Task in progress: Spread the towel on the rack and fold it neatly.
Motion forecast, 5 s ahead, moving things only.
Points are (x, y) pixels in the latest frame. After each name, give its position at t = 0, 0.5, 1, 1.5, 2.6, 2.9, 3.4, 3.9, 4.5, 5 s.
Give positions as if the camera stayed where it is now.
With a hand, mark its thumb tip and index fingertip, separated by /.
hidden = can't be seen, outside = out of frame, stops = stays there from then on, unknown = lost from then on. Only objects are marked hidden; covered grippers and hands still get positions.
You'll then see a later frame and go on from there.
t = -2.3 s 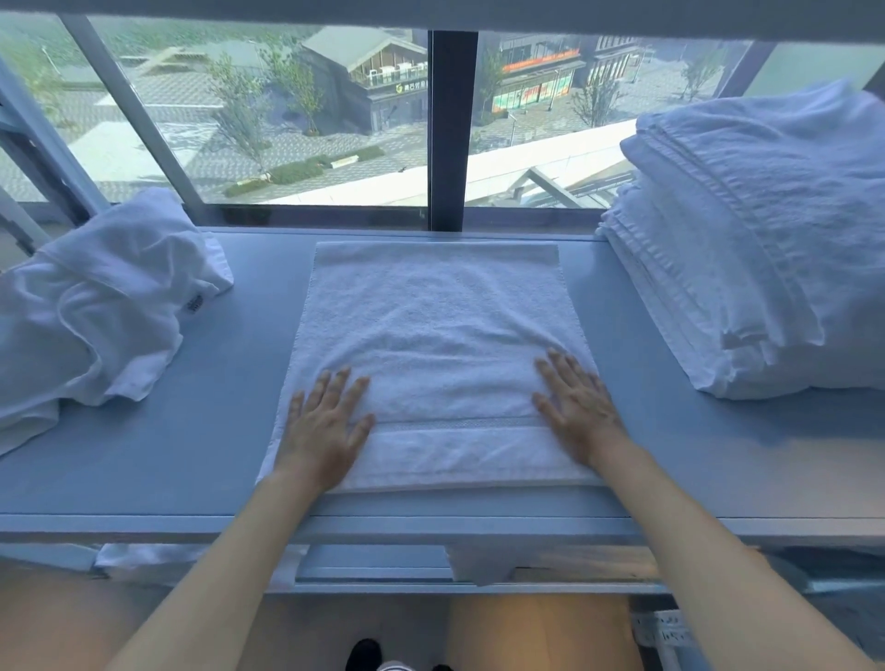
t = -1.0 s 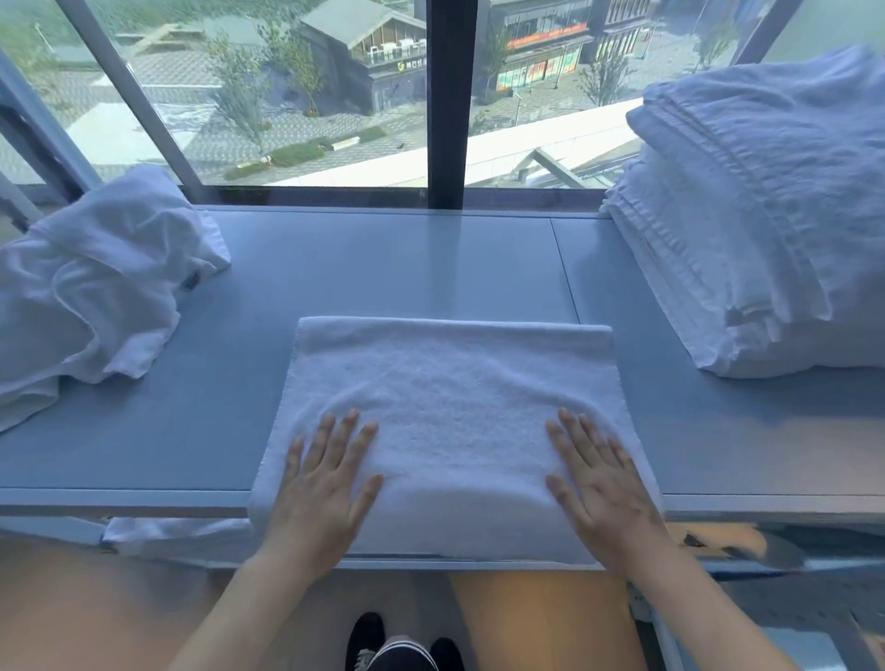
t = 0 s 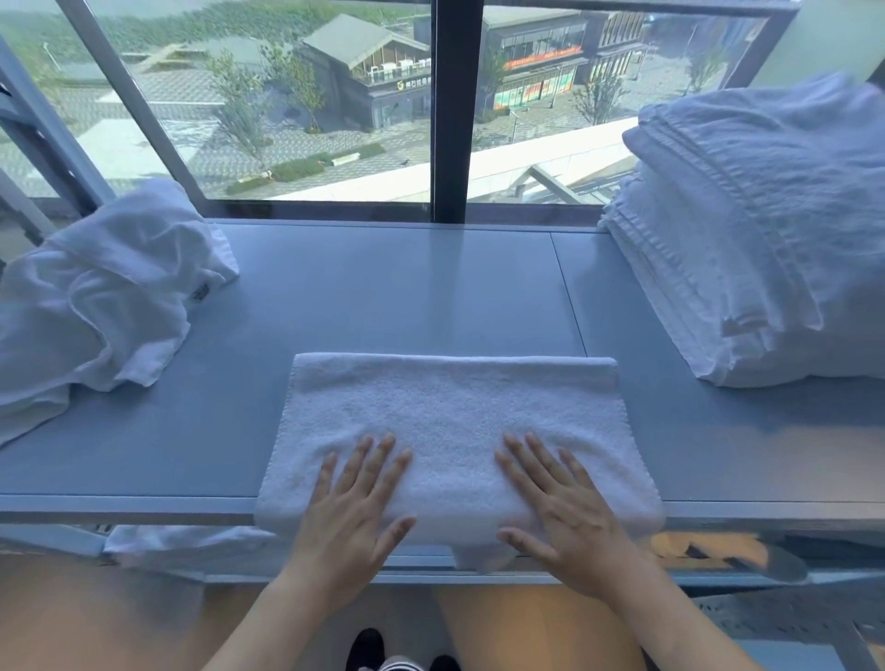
white hand towel: (454, 450) (454, 469) (401, 530) outside (456, 507) (452, 455) (436, 415) (422, 437) (426, 428) (421, 421)
left hand: (410, 511)/(402, 451) (360, 527)/(350, 452) (213, 597)/(263, 557) outside (258, 462)/(303, 438) (274, 392)/(305, 372) (390, 452)/(396, 423) (347, 530)/(367, 459) (269, 356)/(301, 338) (234, 409)/(282, 367)
right hand: (503, 519)/(505, 449) (553, 527)/(558, 448) (595, 575)/(544, 531) outside (652, 469)/(612, 440) (623, 395)/(590, 372) (473, 463)/(474, 421) (513, 521)/(478, 453) (593, 372)/(563, 353) (616, 418)/(572, 378)

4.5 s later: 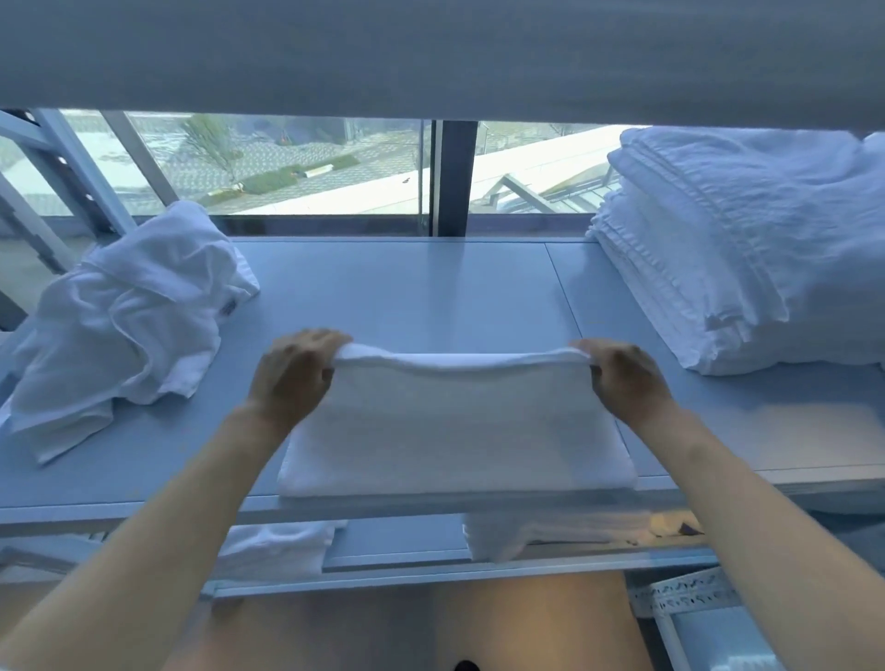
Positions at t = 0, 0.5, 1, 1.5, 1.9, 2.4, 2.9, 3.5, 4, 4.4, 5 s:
white hand towel: (459, 421) (457, 414) (454, 418) (456, 419) (454, 420) (402, 427) (414, 432) (421, 449) (420, 465) (444, 556) outside
left hand: (316, 362)/(342, 346) (289, 411)/(327, 372) (322, 490)/(345, 447) (375, 409)/(375, 373) (374, 409)/(368, 372) (342, 461)/(330, 423) (379, 461)/(379, 417) (385, 528)/(386, 464) (380, 529)/(379, 510) (399, 610)/(396, 587) outside
right hand: (601, 365)/(574, 350) (624, 403)/(584, 371) (612, 487)/(569, 436) (511, 399)/(514, 364) (507, 395)/(517, 361) (401, 436)/(419, 391) (423, 470)/(420, 406) (458, 509)/(447, 445) (474, 521)/(469, 488) (538, 583)/(513, 557) outside/(644, 657)

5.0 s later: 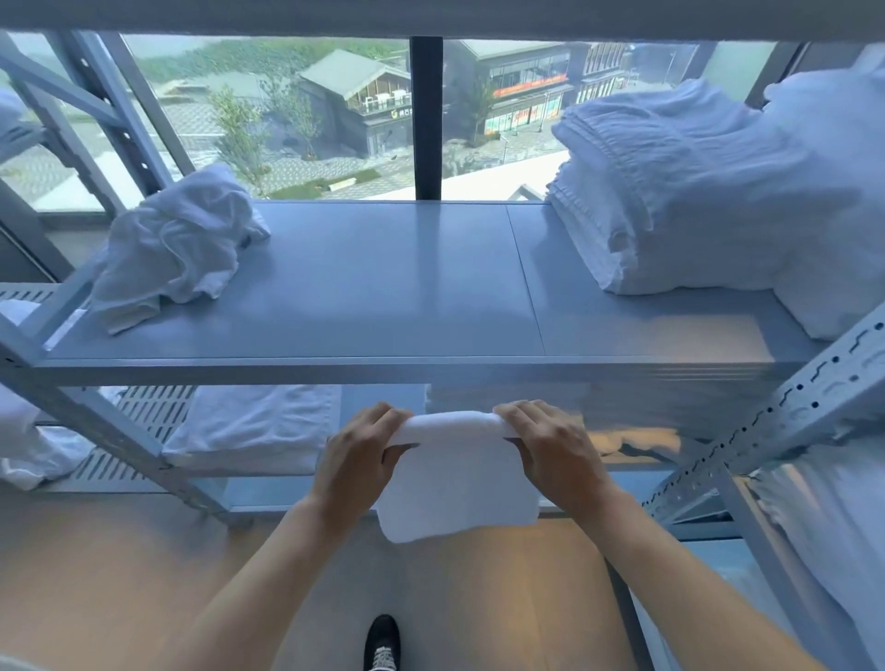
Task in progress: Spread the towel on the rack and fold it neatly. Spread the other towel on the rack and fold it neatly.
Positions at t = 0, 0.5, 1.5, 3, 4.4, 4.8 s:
white hand towel: (458, 470) (410, 362) (414, 316) (450, 296) (522, 267) (522, 267)
left hand: (408, 439)/(408, 421) (363, 352)/(367, 332) (370, 302)/(381, 300) (413, 343)/(427, 329) (383, 282)/(385, 255) (203, 259)/(200, 237)
right hand: (520, 436)/(500, 417) (468, 346)/(450, 329) (405, 329)/(414, 306) (504, 349)/(484, 312) (452, 281)/(440, 249) (280, 262)/(271, 231)

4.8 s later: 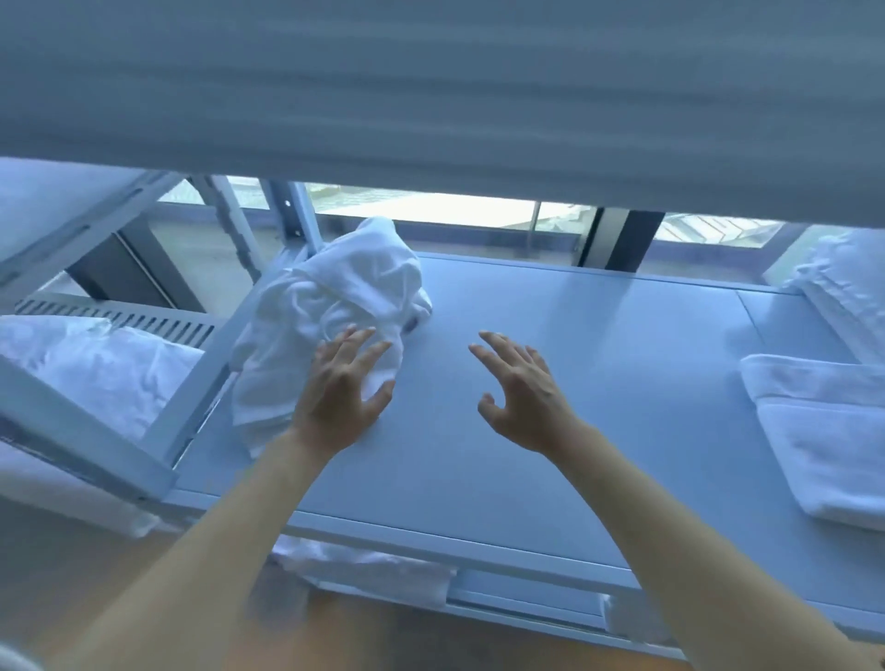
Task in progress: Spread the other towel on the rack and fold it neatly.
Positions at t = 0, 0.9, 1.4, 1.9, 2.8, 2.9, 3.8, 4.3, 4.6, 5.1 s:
white hand towel: (332, 315) (336, 330) (353, 323) (493, 363) (578, 460) (573, 457) (692, 517) (594, 491) (579, 492) (562, 514)
left hand: (387, 380)/(384, 344) (329, 353)/(305, 315) (318, 301)/(311, 289) (465, 355)/(482, 334) (446, 471)/(449, 443) (439, 482)/(439, 464) (552, 431)/(555, 427) (440, 385)/(449, 382) (543, 463)/(543, 436) (497, 472)/(488, 435)
right hand: (489, 395)/(478, 344) (339, 337)/(333, 291) (387, 284)/(384, 268) (562, 355)/(567, 338) (493, 424)/(490, 377) (483, 422)/(479, 389) (708, 478)/(702, 491) (736, 503)/(744, 509) (625, 437)/(619, 415) (610, 459)/(609, 420)

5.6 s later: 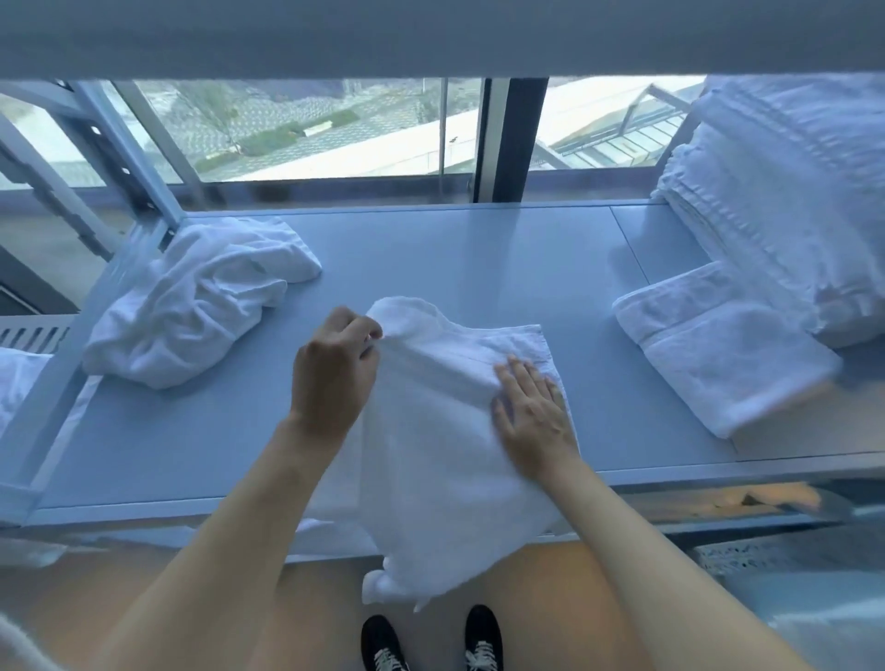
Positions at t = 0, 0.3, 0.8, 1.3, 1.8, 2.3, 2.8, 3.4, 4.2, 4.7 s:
white hand towel: (442, 445) (470, 453) (476, 457) (481, 422) (484, 414) (491, 411) (481, 381) (474, 382) (474, 380) (473, 388)
left hand: (353, 350)/(368, 340) (417, 424)/(429, 397) (398, 448)/(377, 411) (394, 360)/(386, 329) (406, 443)/(389, 403) (407, 442)/(391, 399) (398, 346)/(383, 315) (441, 427)/(427, 387) (415, 434)/(408, 393) (481, 482)/(469, 433)
right hand: (498, 400)/(501, 365) (534, 400)/(544, 363) (566, 421)/(569, 375) (559, 357)/(549, 324) (566, 344)/(558, 314) (584, 435)/(571, 392) (548, 340)/(541, 308) (545, 330)/(538, 299) (552, 423)/(542, 381) (524, 441)/(502, 401)

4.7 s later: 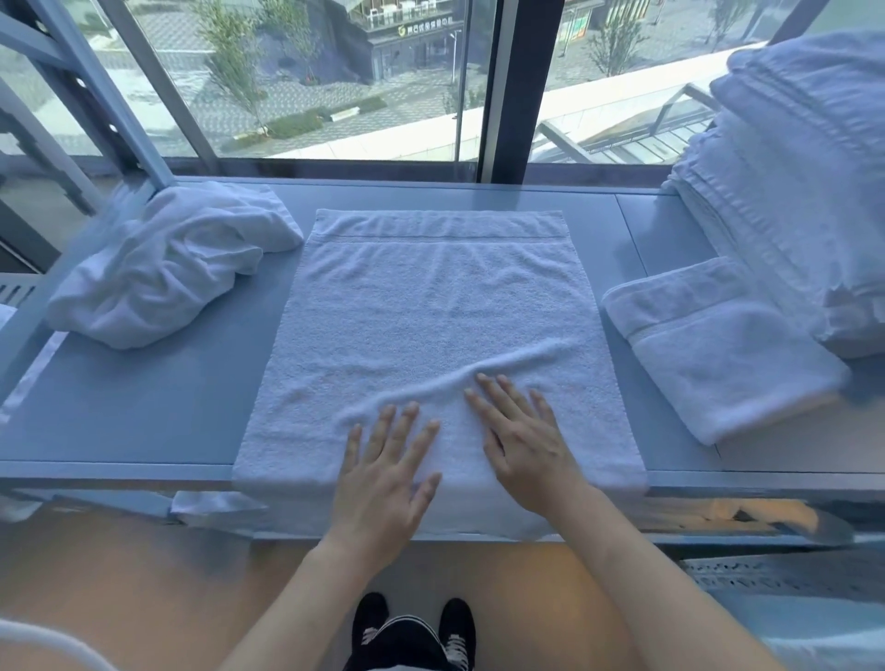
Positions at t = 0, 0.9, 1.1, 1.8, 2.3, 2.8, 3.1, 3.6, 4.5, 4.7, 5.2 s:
white hand towel: (440, 371) (437, 360) (439, 363) (442, 376) (440, 388) (389, 525) outside outside outside (434, 641) (413, 479)
left hand: (436, 469)/(432, 417) (393, 419)/(371, 375) (395, 425)/(373, 378) (338, 467)/(335, 414) (324, 485)/(328, 430) (187, 592)/(209, 580) outside outside outside (187, 569)/(214, 557) (214, 424)/(249, 410)
right hand: (490, 431)/(471, 388) (490, 402)/(486, 353) (479, 415)/(473, 367) (557, 488)/(549, 426) (564, 485)/(556, 437) (633, 641)/(582, 594) outside outside outside/(759, 653) (704, 568)/(681, 554) (636, 453)/(608, 435)

